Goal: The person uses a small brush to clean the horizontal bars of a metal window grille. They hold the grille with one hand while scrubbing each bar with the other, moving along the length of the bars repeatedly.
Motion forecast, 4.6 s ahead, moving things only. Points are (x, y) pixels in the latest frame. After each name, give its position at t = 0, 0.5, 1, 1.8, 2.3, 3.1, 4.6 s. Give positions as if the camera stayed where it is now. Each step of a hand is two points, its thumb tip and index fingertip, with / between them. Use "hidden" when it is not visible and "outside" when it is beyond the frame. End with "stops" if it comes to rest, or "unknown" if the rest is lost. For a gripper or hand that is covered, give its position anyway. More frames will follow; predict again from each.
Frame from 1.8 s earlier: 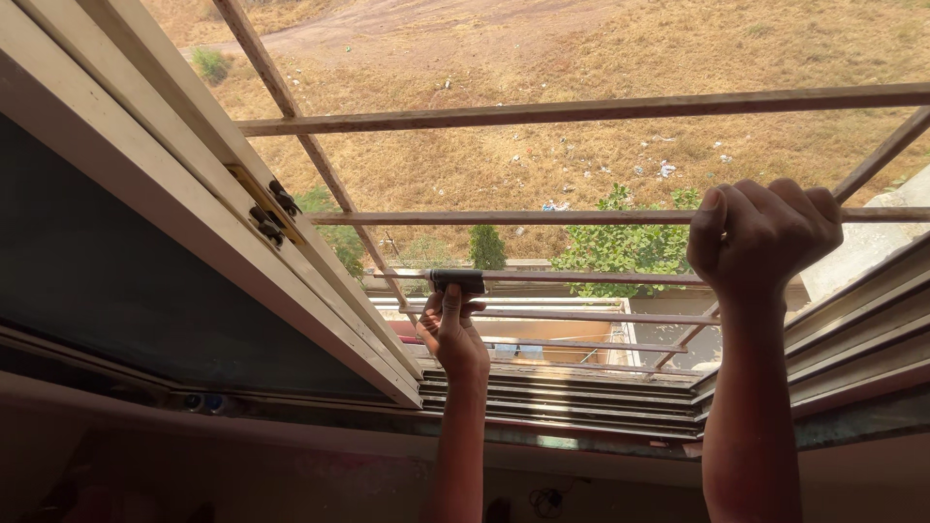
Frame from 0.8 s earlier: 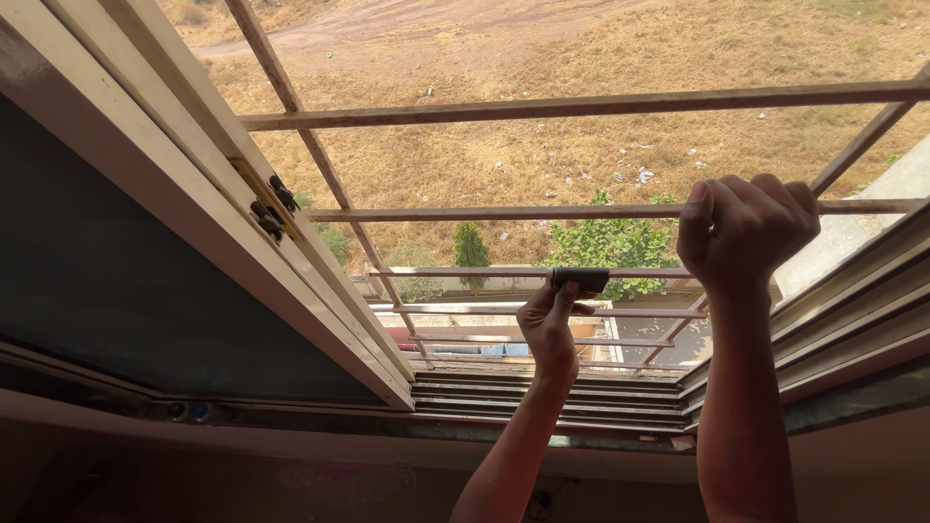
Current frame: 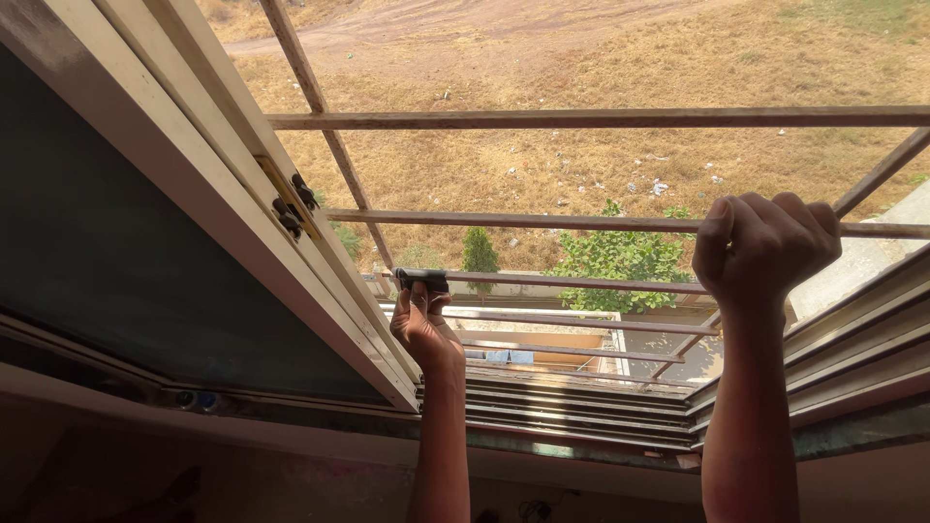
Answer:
small black folded scrubber: (421, 280) (482, 283) (590, 290) (532, 286) (443, 282) (596, 289) (596, 290)
left hand: (418, 287)/(421, 283) (473, 291)/(474, 285) (580, 294)/(587, 287) (522, 293)/(532, 290) (438, 286)/(443, 289) (586, 295)/(594, 292) (585, 293)/(595, 288)

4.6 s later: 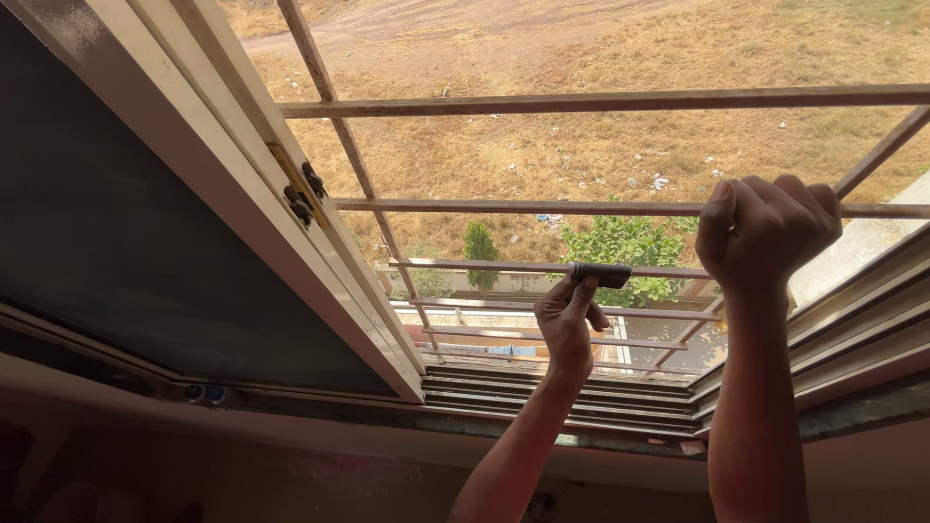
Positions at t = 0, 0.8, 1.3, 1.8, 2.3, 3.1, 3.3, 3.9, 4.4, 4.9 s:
small black folded scrubber: (600, 276) (429, 269) (537, 273) (586, 275) (450, 271) (604, 276) (595, 276) (516, 273) (472, 270) (465, 271)
left hand: (589, 279)/(599, 274) (423, 273)/(430, 272) (528, 275)/(538, 273) (574, 279)/(584, 275) (445, 277)/(450, 281) (594, 281)/(598, 271) (583, 280)/(591, 274) (509, 278)/(518, 280) (464, 275)/(467, 272) (459, 274)/(454, 272)

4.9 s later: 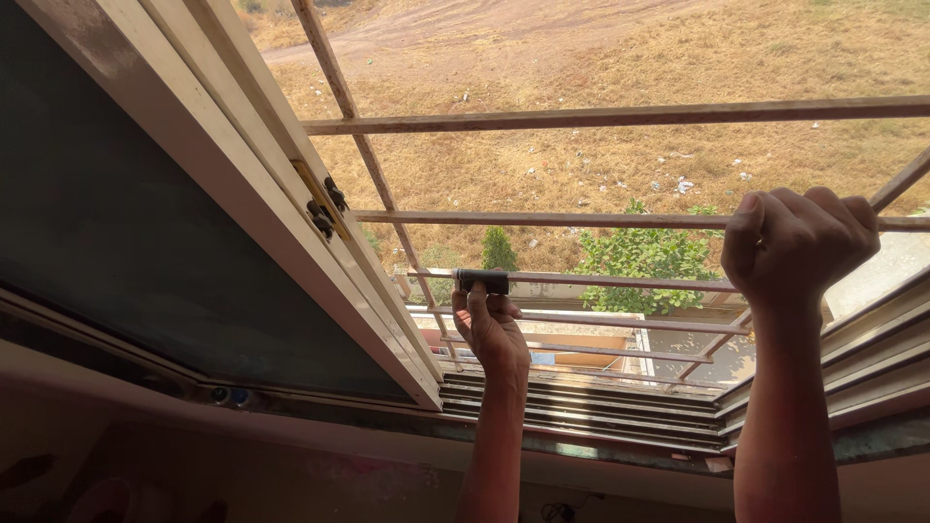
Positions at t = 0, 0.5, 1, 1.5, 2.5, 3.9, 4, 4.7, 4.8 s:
small black folded scrubber: (482, 282) (451, 280) (511, 282) (599, 286) (706, 289) (608, 290) (633, 291) (672, 288) (672, 288)
left hand: (477, 284)/(472, 283) (440, 286)/(440, 278) (506, 286)/(507, 282) (584, 293)/(590, 293) (686, 296)/(689, 294) (527, 356)/(528, 351) (530, 355)/(528, 345) (532, 326)/(522, 345) (533, 326)/(522, 345)
right hand: (765, 199)/(753, 237) (765, 199)/(757, 240) (737, 284)/(739, 272) (603, 298)/(607, 272) (736, 289)/(713, 285) (627, 290)/(609, 295) (655, 293)/(635, 294) (687, 296)/(667, 293) (687, 296)/(668, 292)

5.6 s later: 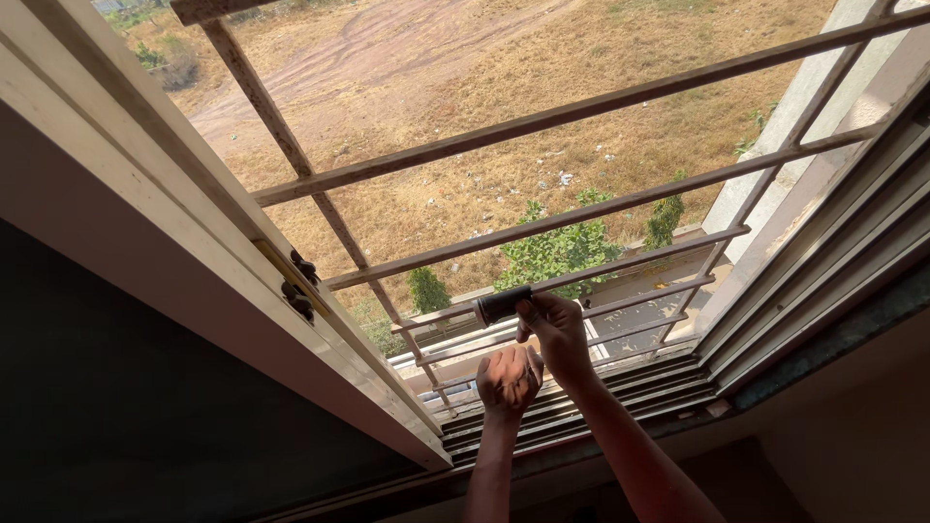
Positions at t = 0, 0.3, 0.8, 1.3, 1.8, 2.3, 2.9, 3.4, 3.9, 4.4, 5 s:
small black folded scrubber: (504, 304) (510, 303) (642, 262) (639, 264) (521, 299) (589, 278) (661, 256) (582, 282) (544, 293) (654, 259) (589, 283)
right hand: (520, 302)/(516, 320) (527, 301)/(520, 312) (662, 262)/(644, 267) (657, 263)/(638, 269) (541, 297)/(530, 309) (605, 277)/(593, 295) (678, 259)/(656, 260) (598, 280)/(586, 296) (562, 290)/(551, 307) (667, 260)/(649, 267) (604, 280)/(594, 299)

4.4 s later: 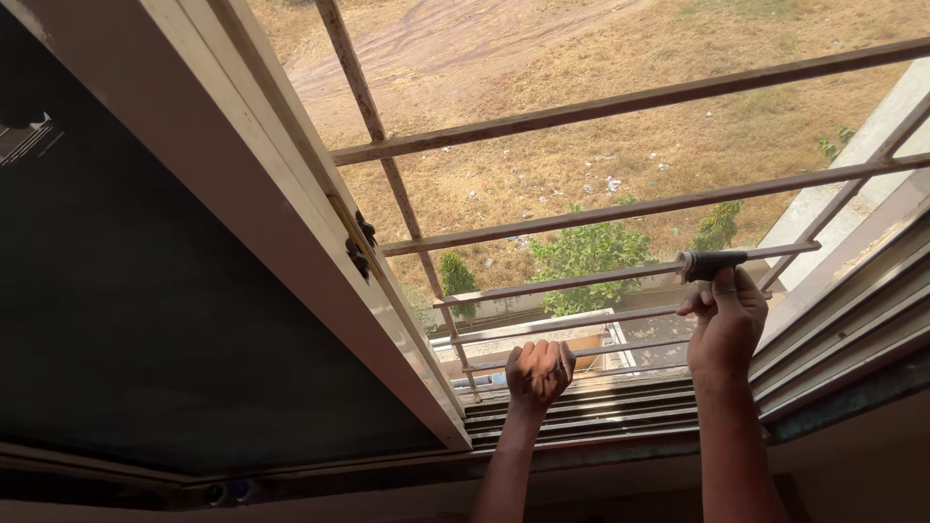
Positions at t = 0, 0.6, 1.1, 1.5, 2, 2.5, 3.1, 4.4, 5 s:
small black folded scrubber: (711, 264) (638, 281) (577, 288) (679, 270) (698, 268) (574, 288) (658, 273) (599, 285) (703, 266)
left hand: (562, 338)/(555, 360) (560, 340)/(552, 364) (562, 338)/(553, 361) (564, 338)/(554, 360) (565, 336)/(556, 357) (565, 336)/(557, 358) (563, 336)/(555, 353) (568, 336)/(562, 361) (588, 363)/(558, 363)
right hand: (725, 266)/(704, 272) (654, 280)/(641, 298) (594, 288)/(585, 302) (699, 273)/(679, 279) (716, 270)/(693, 278) (592, 289)/(580, 302) (676, 274)/(655, 283) (615, 285)/(604, 304) (724, 270)/(701, 281)

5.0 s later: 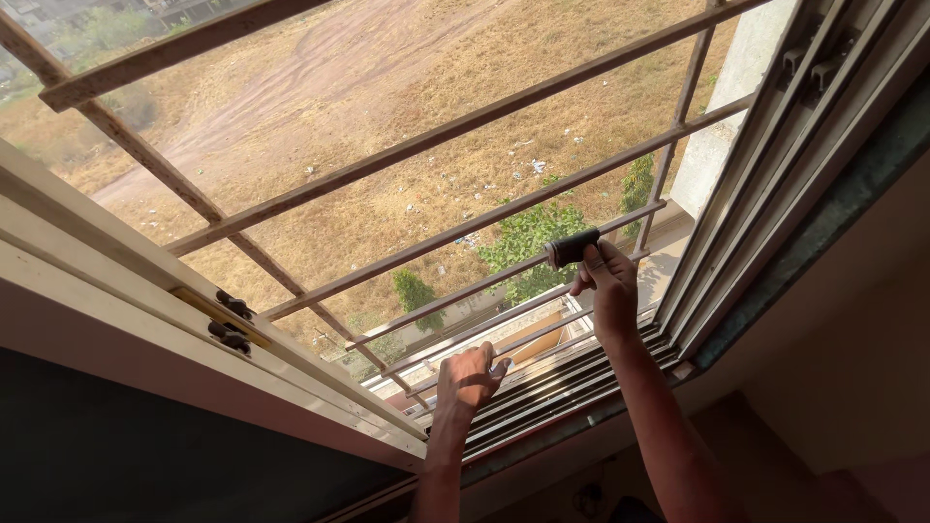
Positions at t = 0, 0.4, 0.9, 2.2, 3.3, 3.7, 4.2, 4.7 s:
small black folded scrubber: (574, 247) (625, 225) (602, 239) (551, 263) (560, 260) (540, 269) (586, 247) (598, 243)
left hand: (512, 357)/(487, 364) (493, 356)/(481, 364) (498, 359)/(479, 360) (490, 365)/(481, 370) stops
right hand: (590, 246)/(577, 261) (641, 221)/(625, 237) (615, 235)/(601, 246) (555, 263)/(555, 258) (563, 261)/(563, 257) (544, 269)/(544, 264) (592, 249)/(591, 245) (604, 245)/(603, 241)

